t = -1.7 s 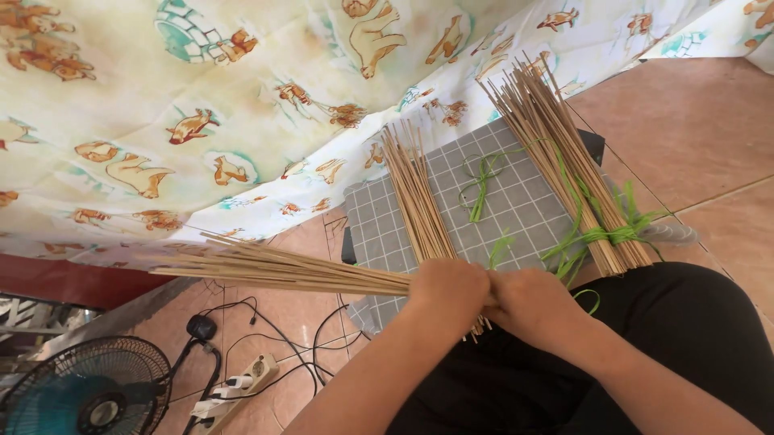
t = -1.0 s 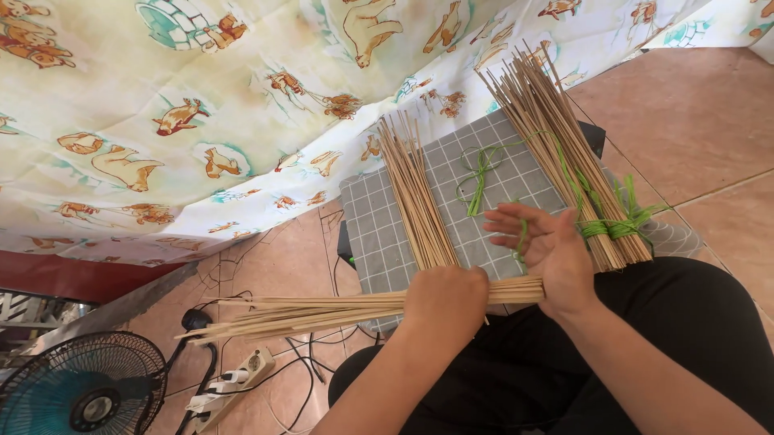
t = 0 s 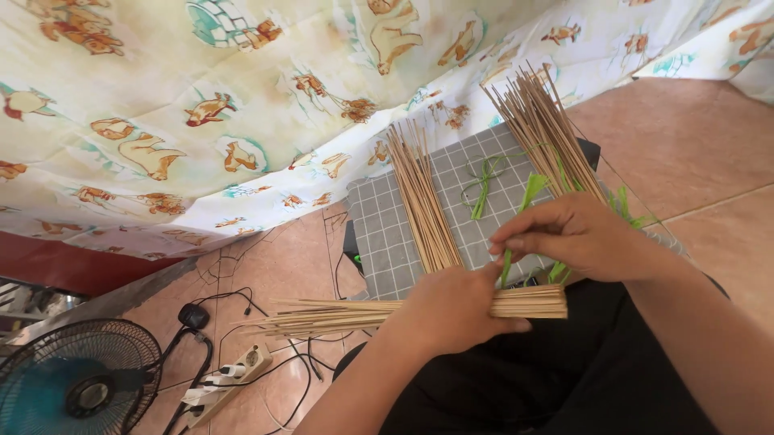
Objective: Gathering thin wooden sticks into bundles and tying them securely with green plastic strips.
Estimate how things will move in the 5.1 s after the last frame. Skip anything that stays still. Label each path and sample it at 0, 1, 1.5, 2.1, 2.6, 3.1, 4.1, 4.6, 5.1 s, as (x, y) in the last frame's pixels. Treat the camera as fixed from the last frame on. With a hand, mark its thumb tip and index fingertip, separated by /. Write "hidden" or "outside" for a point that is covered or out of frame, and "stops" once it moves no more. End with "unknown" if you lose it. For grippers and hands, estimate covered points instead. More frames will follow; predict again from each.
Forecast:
bundle of thin wooden sticks: (405, 312) (347, 292) (306, 311) (309, 319) (307, 324) (362, 331) (389, 332) (388, 341) (327, 340)
green plastic strip: (513, 242) (506, 277) (481, 274) (488, 290) (463, 271) (501, 305) (529, 332) (541, 342) (506, 322)
left hand: (520, 322)/(483, 290) (464, 280)/(459, 286) (444, 268)/(439, 276) (450, 280)/(445, 289) (435, 274)/(430, 280) (470, 299)/(463, 302) (495, 322)/(488, 326) (502, 331)/(492, 337) (474, 312)/(465, 325)
right hand: (521, 248)/(500, 240) (542, 276)/(520, 264) (540, 344)/(538, 328) (558, 349)/(536, 332) (521, 365)/(531, 349) (534, 326)/(523, 332) (544, 305)/(523, 300) (543, 300)/(535, 293) (580, 342)/(559, 327)

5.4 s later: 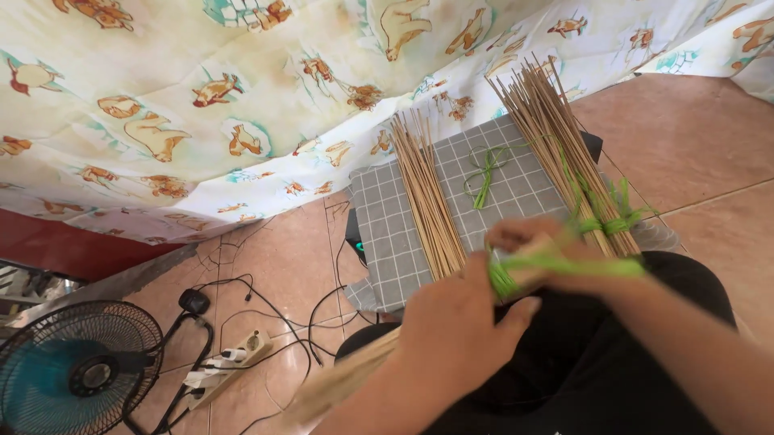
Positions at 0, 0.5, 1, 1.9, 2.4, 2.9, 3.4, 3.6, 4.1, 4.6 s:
bundle of thin wooden sticks: (405, 338) (471, 343) (491, 323) (492, 324) (486, 331) (483, 322) (480, 319) (490, 319) (492, 325) (481, 324)
green plastic strip: (501, 277) (500, 270) (508, 252) (497, 248) (486, 250) (503, 260) (486, 245) (529, 274) (503, 240) (492, 241)
left hand: (519, 298)/(480, 269) (524, 281)/(505, 267) (500, 229)/(518, 240) (473, 228)/(486, 236) (492, 236)/(498, 236) (489, 227)/(479, 247) (469, 237)/(482, 241) (486, 243)/(502, 244) (496, 244)/(498, 235) (481, 239)/(485, 236)
right hand: (509, 255)/(496, 250) (558, 282)/(554, 290) (530, 224)/(519, 244) (550, 216)/(507, 220) (481, 243)/(472, 235) (487, 243)/(477, 243) (488, 253)/(479, 251) (501, 243)/(494, 244) (505, 226)/(500, 228) (509, 235)/(533, 206)

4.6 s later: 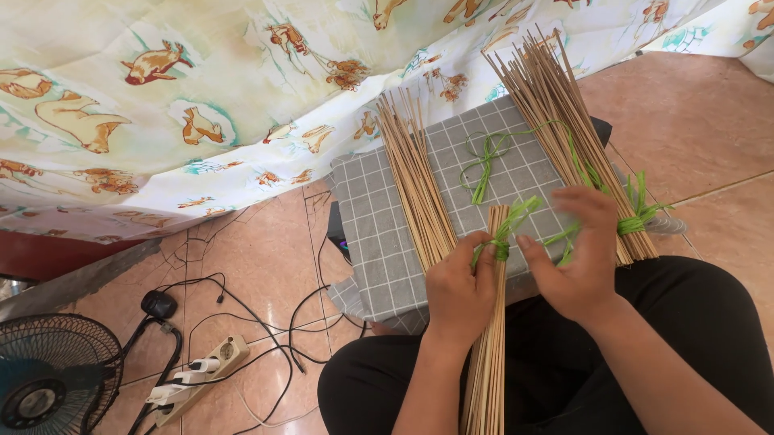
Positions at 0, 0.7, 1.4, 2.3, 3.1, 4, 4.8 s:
bundle of thin wooden sticks: (490, 342) (489, 339) (473, 335) (529, 319) (625, 126) (587, 133) (581, 134)
green plastic strip: (499, 245) (499, 251) (482, 251) (573, 188) (667, 254) hidden (649, 253)
left hand: (488, 243)/(492, 239) (486, 247)/(498, 249) (468, 243)/(475, 244) (425, 236)/(407, 213) (412, 230)/(413, 217) (435, 248)/(413, 233) (440, 253)/(438, 257)
right hand: (519, 237)/(548, 204) (501, 254)/(500, 244) (506, 258)/(521, 285) (565, 218)/(555, 210) (644, 203)/(663, 167) (609, 195)/(614, 163) (458, 284)/(454, 247)

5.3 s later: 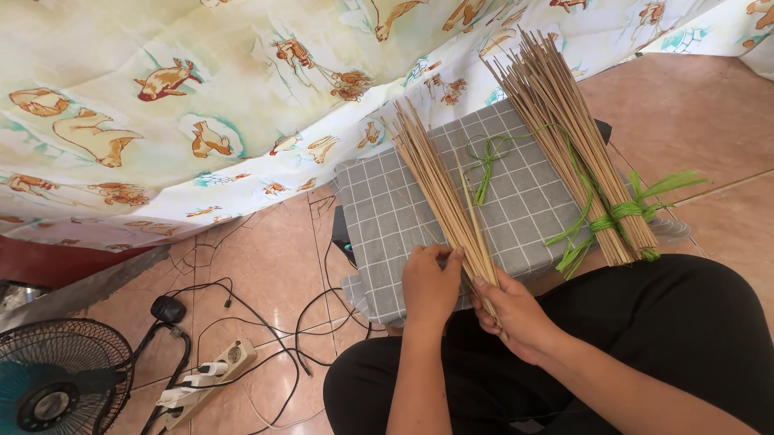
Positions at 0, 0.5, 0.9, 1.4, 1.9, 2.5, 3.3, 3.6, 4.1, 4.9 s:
bundle of thin wooden sticks: (453, 221) (426, 229) (397, 158) (416, 155) (563, 141) (483, 147) (426, 154) (415, 164) (452, 167) (392, 178)
long green plastic strip: (489, 162) (489, 162) (489, 162) (489, 162) (489, 162) (518, 185) (554, 213) (549, 185) (511, 207) (521, 277)
left hand: (458, 251)/(449, 253) (457, 240)/(460, 230) (462, 230)/(456, 236) (461, 211)/(455, 225) (492, 215)/(484, 212) (480, 224)/(477, 230) (473, 217)/(471, 225) (486, 232)/(486, 231) (510, 246)/(512, 249) (468, 237)/(479, 241)
right hand: (478, 283)/(469, 279) (472, 311)/(456, 289) (496, 274)/(487, 255) (490, 268)/(488, 242) (452, 233)/(476, 154) (461, 234)/(466, 166) (596, 196)/(586, 190) (558, 187)/(554, 147) (515, 207)/(539, 169) (546, 205)/(548, 197)

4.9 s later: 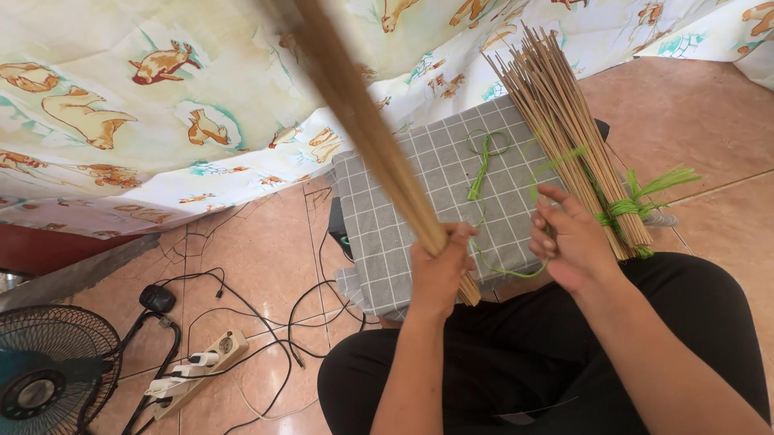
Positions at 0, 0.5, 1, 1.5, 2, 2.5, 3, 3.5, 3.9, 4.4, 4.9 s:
bundle of thin wooden sticks: (389, 167) (350, 181) (368, 176) (365, 229) (343, 301) (419, 290) (400, 311) (419, 292) (280, 280) (320, 289) (364, 307)
long green plastic strip: (514, 268) (476, 214) (480, 201) (482, 223) (483, 239) (525, 196) (519, 235) (491, 222) (449, 229) (462, 228) (516, 288)
left hand: (464, 227)/(474, 231) (444, 222)/(459, 247) (482, 233)/(488, 247) (497, 258)/(431, 207) (450, 305)/(443, 302) (491, 280)/(484, 270) (527, 328)/(489, 284) (488, 290)/(478, 283) (414, 221)/(413, 224) (435, 238)/(430, 245) (484, 281)/(473, 287)
right hand: (540, 198)/(543, 190) (468, 281)/(463, 265) (472, 304)/(478, 302) (487, 290)/(500, 285) (490, 309)/(489, 288) (554, 231)/(490, 219) (532, 244)/(509, 240) (554, 225)/(532, 193) (549, 314)/(545, 299) (508, 304)/(489, 287) (518, 253)/(498, 241)

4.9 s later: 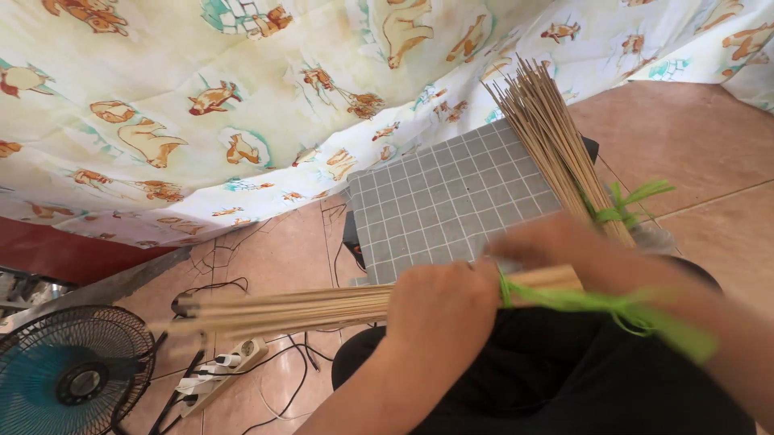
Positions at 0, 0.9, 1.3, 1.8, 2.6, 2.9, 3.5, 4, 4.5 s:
bundle of thin wooden sticks: (369, 303) (343, 305) (344, 310) (364, 312) (395, 324) (336, 316) (336, 338) (469, 349) (475, 328)
long green plastic strip: (505, 290) (498, 294) (504, 281) (535, 323) (524, 306) (498, 295) (502, 306) (502, 278) (491, 262)
left hand: (476, 282)/(466, 287) (469, 285)/(463, 292) (475, 277)/(467, 287) (498, 306)/(490, 313) (494, 302)/(486, 305) (466, 285)/(462, 296) (474, 296)/(464, 285) (490, 254)/(510, 266) (485, 232)/(492, 231)
right hand: (507, 258)/(491, 248) (558, 321)/(546, 307) (537, 367)/(538, 365) (535, 262)/(532, 261) (522, 304)/(509, 299) (572, 360)/(564, 353) (544, 349)/(540, 338) (527, 278)/(517, 289) (502, 243)/(510, 266)

